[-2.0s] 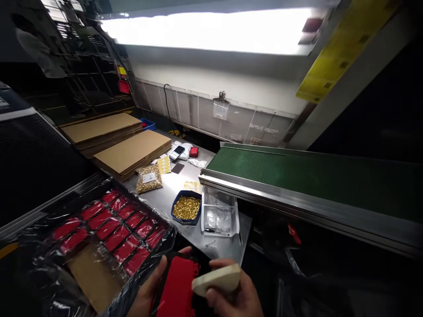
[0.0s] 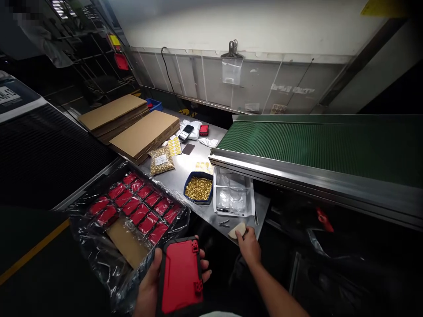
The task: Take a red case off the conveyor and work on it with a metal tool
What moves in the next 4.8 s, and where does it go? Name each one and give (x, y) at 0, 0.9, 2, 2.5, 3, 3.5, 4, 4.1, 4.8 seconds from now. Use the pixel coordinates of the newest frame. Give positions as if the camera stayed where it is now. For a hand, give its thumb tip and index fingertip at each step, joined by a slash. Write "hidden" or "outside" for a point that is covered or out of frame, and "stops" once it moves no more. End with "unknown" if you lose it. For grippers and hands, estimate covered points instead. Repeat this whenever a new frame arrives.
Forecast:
red and black plastic case: (181, 276) (193, 278) (191, 299) (179, 296) (157, 303) (160, 295) (161, 303) (160, 302) (171, 302)
metal nail clipper: (224, 224) (224, 224) (224, 224) (224, 224) (222, 214) (213, 248) (219, 278) (220, 277) (238, 269)
left hand: (160, 247)/(193, 243) (172, 248)/(186, 237) outside/(200, 250) outside/(185, 261) (166, 296)/(167, 269) (171, 282)/(171, 263) (180, 300)/(180, 268) outside/(180, 269) outside/(191, 268)
right hand: (240, 231)/(245, 230) (208, 264)/(203, 250) outside/(210, 263) (232, 228)/(231, 226) (222, 222)/(220, 222) (200, 258)/(210, 239) (192, 309)/(212, 275) (192, 304)/(212, 274) (217, 284)/(232, 269)

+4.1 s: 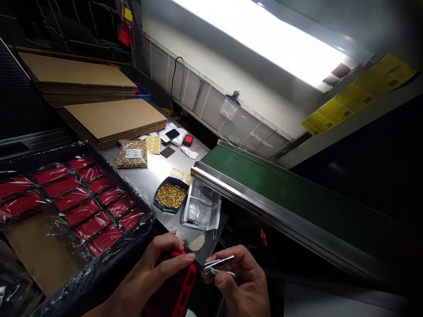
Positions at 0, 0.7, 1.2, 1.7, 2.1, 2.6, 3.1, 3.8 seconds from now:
red and black plastic case: (174, 286) (180, 288) (179, 288) (179, 293) (179, 298) (179, 304) (178, 309) (172, 304)
metal nail clipper: (218, 265) (234, 254) (229, 261) (235, 269) (229, 283) (233, 294) (222, 308) hidden
left hand: (186, 302)/(191, 259) outside/(195, 260) outside/(199, 260) outside/(196, 264) outside/(201, 269) outside/(202, 274) outside/(199, 279) outside/(192, 274)
right hand: (218, 273)/(217, 261) (228, 263)/(229, 258) (223, 276)/(223, 264) (227, 280)/(227, 265) (218, 303)/(222, 275) (227, 291)/(231, 276) (216, 307)/(221, 284) outside/(221, 275)

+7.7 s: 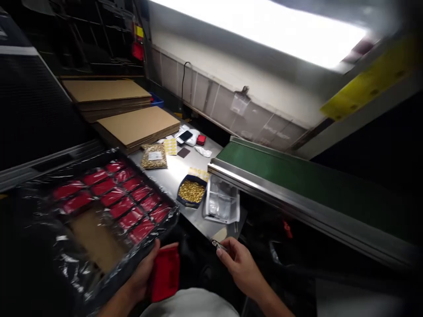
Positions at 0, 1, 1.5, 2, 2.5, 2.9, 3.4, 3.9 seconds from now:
red and black plastic case: hidden (185, 289) (189, 292) (191, 289) (198, 272) (213, 265) (210, 256) (225, 253)
metal nail clipper: (218, 245) (185, 259) (190, 257) (194, 256) (213, 254) (223, 232) (231, 223) (245, 226)
right hand: (217, 250)/(218, 253) (190, 267)/(188, 268) (195, 263)/(187, 251) (203, 258)/(195, 253) (216, 257)/(209, 256) (229, 227)/(219, 241) (236, 220)/(223, 232) (252, 228)/(239, 241)

